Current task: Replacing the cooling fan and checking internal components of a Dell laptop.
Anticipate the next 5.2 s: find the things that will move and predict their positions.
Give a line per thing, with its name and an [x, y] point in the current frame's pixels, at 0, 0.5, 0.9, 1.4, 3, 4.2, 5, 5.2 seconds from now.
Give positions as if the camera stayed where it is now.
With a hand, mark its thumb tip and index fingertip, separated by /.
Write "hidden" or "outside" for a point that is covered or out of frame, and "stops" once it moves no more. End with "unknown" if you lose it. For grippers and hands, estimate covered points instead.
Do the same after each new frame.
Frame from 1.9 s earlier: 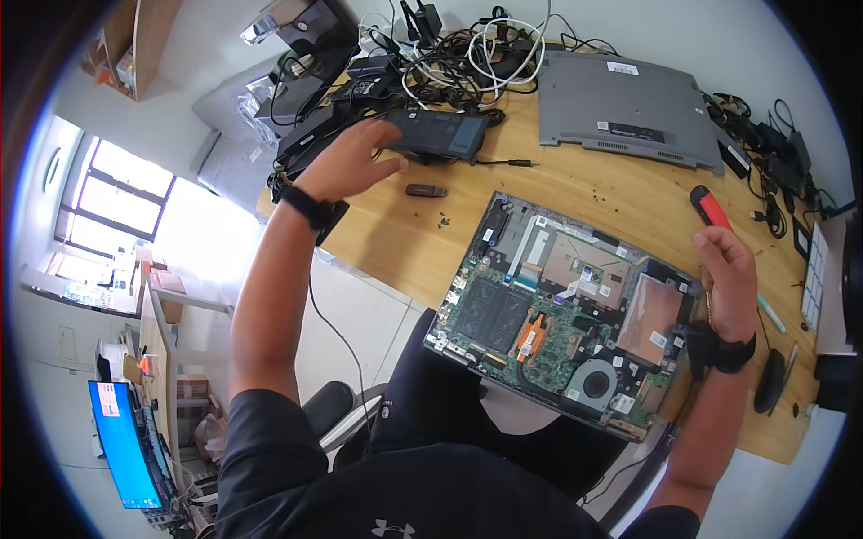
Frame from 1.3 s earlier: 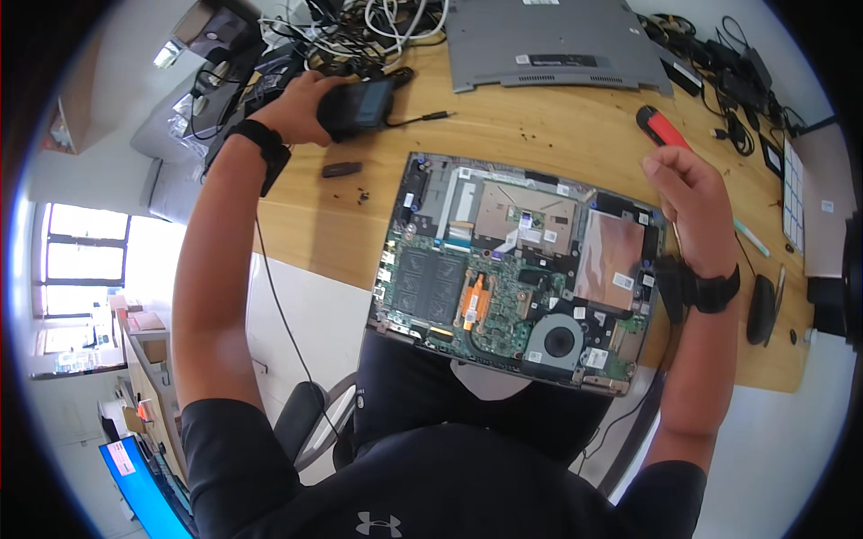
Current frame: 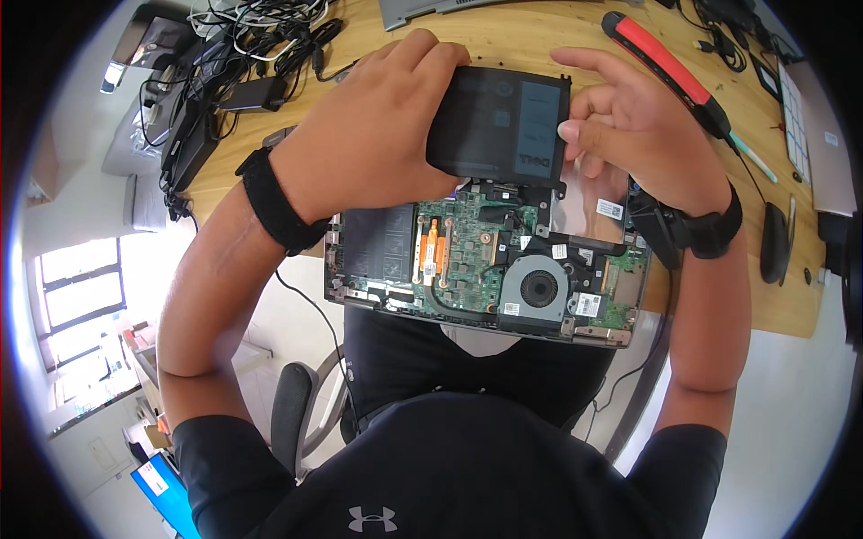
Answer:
black Dell laptop battery: [465, 121] [483, 106] [479, 111] [455, 114] [487, 150] [498, 148] [505, 156] [504, 157]
left hand: [437, 159]/[462, 63] [432, 163]/[455, 80] [481, 326]/[495, 237] [495, 419]/[495, 263] [481, 172]/[548, 74] [481, 172]/[535, 65] [492, 188]/[536, 76] [485, 189]/[539, 79]
right hand: [570, 132]/[553, 79] [561, 116]/[542, 83] [560, 116]/[538, 81] [544, 107]/[523, 81] [528, 107]/[523, 82] [542, 111]/[536, 90] [542, 119]/[535, 99] [541, 118]/[536, 97]

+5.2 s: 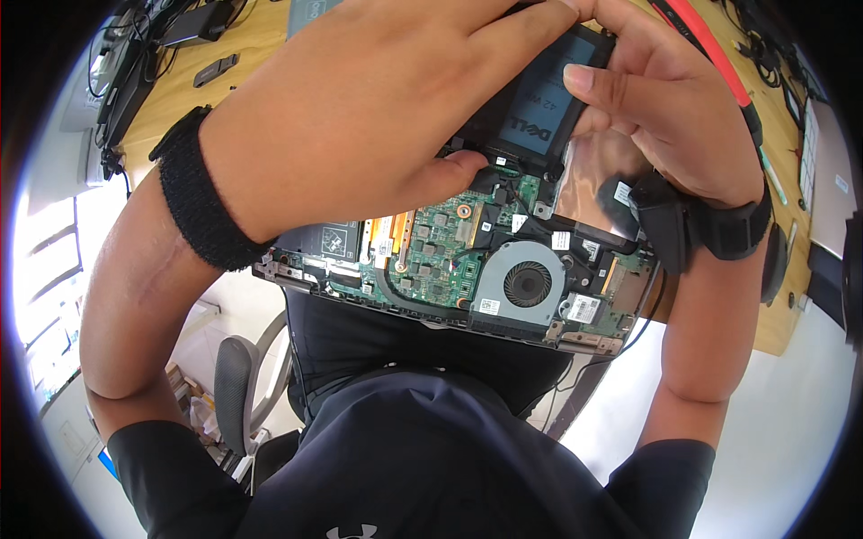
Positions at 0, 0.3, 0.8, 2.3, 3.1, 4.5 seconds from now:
black Dell laptop battery: [506, 105] [506, 107] [508, 111] [531, 131] [532, 125] [526, 125]
left hand: [473, 144]/[587, 12] [459, 120]/[572, 10] [468, 118]/[585, 5] [468, 131]/[500, 61] [467, 135]/[474, 83] [482, 145]/[507, 73]
right hand: [567, 64]/[555, 40] [566, 60]/[551, 37] [568, 61]/[552, 38] [558, 103]/outside [559, 105]/outside [568, 114]/[554, 2]

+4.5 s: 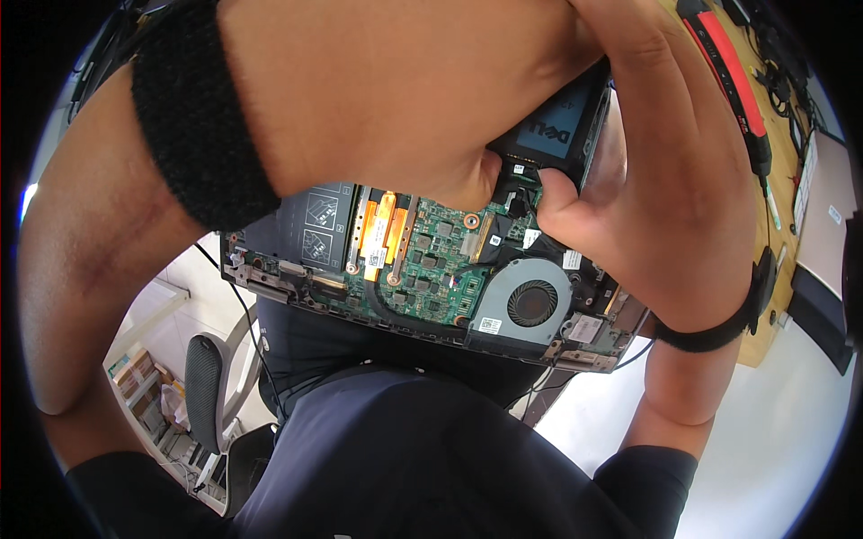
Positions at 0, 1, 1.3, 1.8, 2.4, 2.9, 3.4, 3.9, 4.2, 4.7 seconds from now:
black Dell laptop battery: [542, 127] [544, 127] [529, 120] [511, 97] [437, 69] stops
left hand: [499, 146]/[536, 67] [506, 136]/[522, 63] [455, 135]/[525, 9] [475, 150]/[577, 21] outside [267, 199]/[296, 86] [291, 218]/[320, 100] [435, 207]/[512, 108] [434, 211]/[503, 116] [420, 223]/[500, 120]
right hand: [600, 125]/[612, 1] [601, 130]/[611, 6] [620, 129]/[635, 5] [636, 98]/[632, 6] [621, 145]/[609, 23] [610, 165]/[603, 49] [647, 105]/[621, 56] [697, 83]/[676, 80] [695, 73]/[683, 85] [705, 78]/[691, 81]

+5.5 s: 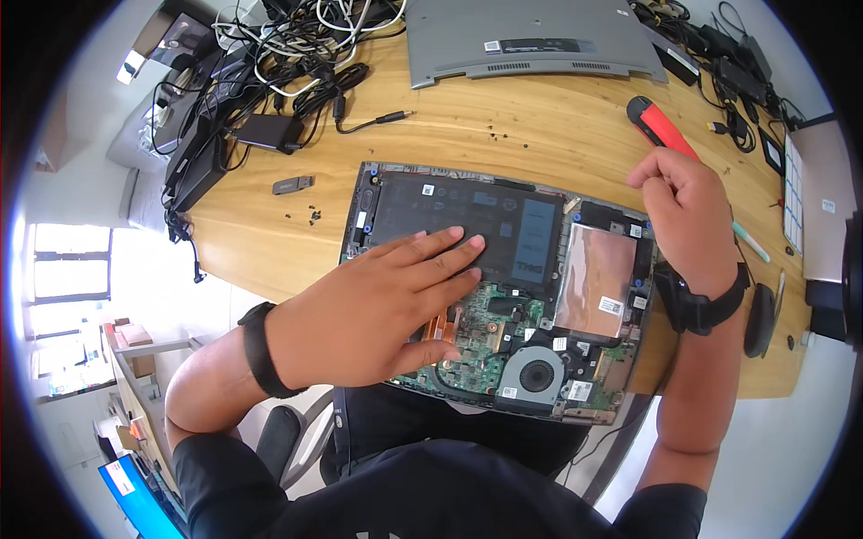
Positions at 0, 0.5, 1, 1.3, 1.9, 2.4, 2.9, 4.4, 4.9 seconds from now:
copper precision screwdriver: hidden hidden hidden hidden hidden hidden hidden [671, 242] [656, 255]
left hand: [446, 352]/[472, 274] [374, 325]/[377, 258] [359, 321]/[362, 277] [349, 317]/[349, 274] [372, 333]/[376, 270] [370, 330]/[375, 261] [349, 317]/[339, 246] [509, 128]/[513, 122] [535, 137]/[528, 130]
right hand: [652, 178]/[643, 186] [649, 185]/[644, 186] [650, 187]/[644, 187] [643, 193]/[640, 191] [600, 242]/[570, 206] [603, 247]/[570, 203] [612, 250]/[583, 205] [688, 219]/[694, 200] [688, 224]/[684, 200]

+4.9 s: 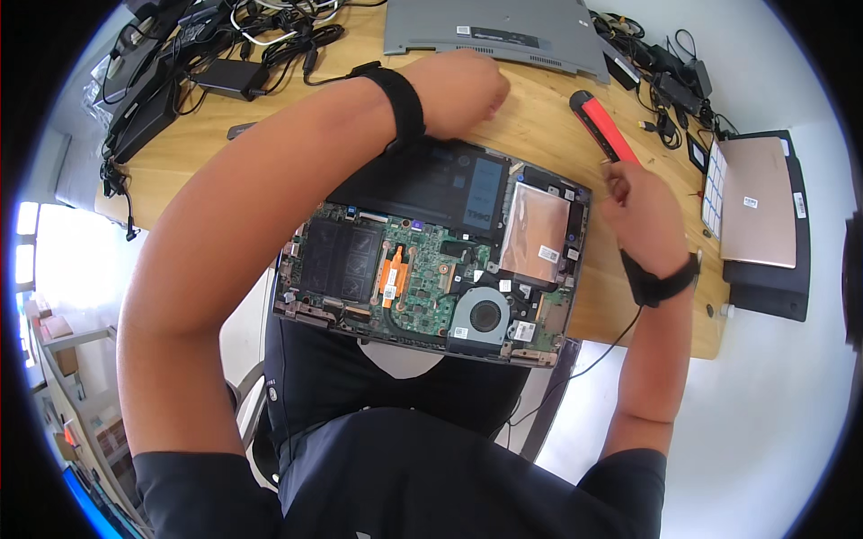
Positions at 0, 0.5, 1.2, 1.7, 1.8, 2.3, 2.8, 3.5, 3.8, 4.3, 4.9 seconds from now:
copper precision screwdriver: [591, 212] [576, 214] [564, 224] [571, 235] [577, 231] [565, 227] [556, 237] [538, 236] [541, 238] [527, 245] [531, 248]
tiny black screw: hidden hidden [494, 222] [498, 227] [497, 228] [492, 232] [500, 243] [493, 247] stops
left hand: [487, 111]/[481, 104] [475, 242]/[488, 221] [486, 230]/[517, 196] [489, 241]/[513, 208] [493, 244]/[518, 209] [490, 242]/[521, 213] [430, 219]/[466, 197] [366, 140]/[362, 120] [382, 108]/[368, 98] [392, 81]/[393, 77] [451, 97]/[443, 94]
right hand: [614, 197]/[612, 179] [579, 220]/[587, 200] [572, 218]/[574, 197] [595, 236]/[602, 221] [604, 236]/[607, 219] [577, 231]/[583, 207] [567, 241]/[561, 224] [535, 242]/[538, 226] [537, 242]/[541, 206] [533, 242]/[526, 189] [515, 251]/[522, 199]

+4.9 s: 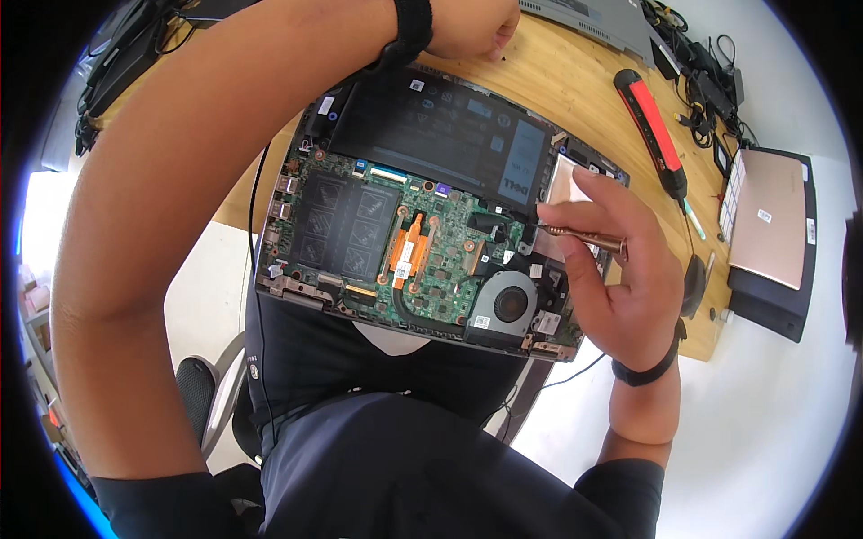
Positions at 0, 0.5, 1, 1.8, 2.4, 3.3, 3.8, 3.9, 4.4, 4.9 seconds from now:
copper precision screwdriver: [580, 234] [582, 231] [583, 231] [585, 229] [589, 221] [388, 84] [349, 85] [352, 83] [330, 73] [328, 69]
tiny black screw: hidden hidden hidden hidden hidden hidden [342, 133] [339, 133] [333, 120] [332, 113]
left hand: [485, 50]/[474, 46] [489, 46]/[474, 38] [503, 50]/[494, 46] [492, 49]/[475, 45] [440, 13]/[446, 30] [330, 144]/[323, 131] [334, 155]/[325, 131] [332, 154]/[324, 127] [333, 147]/[316, 121] [321, 131]/[308, 114]
right hand: [557, 235]/[577, 176] [559, 226]/[584, 172] [555, 232]/[574, 187] [555, 227]/[584, 215] [572, 223]/[593, 195] [382, 95]/[393, 31] [341, 102]/[348, 49] [347, 100]/[353, 45] [328, 88]/[344, 23] [334, 76]/[348, 12]

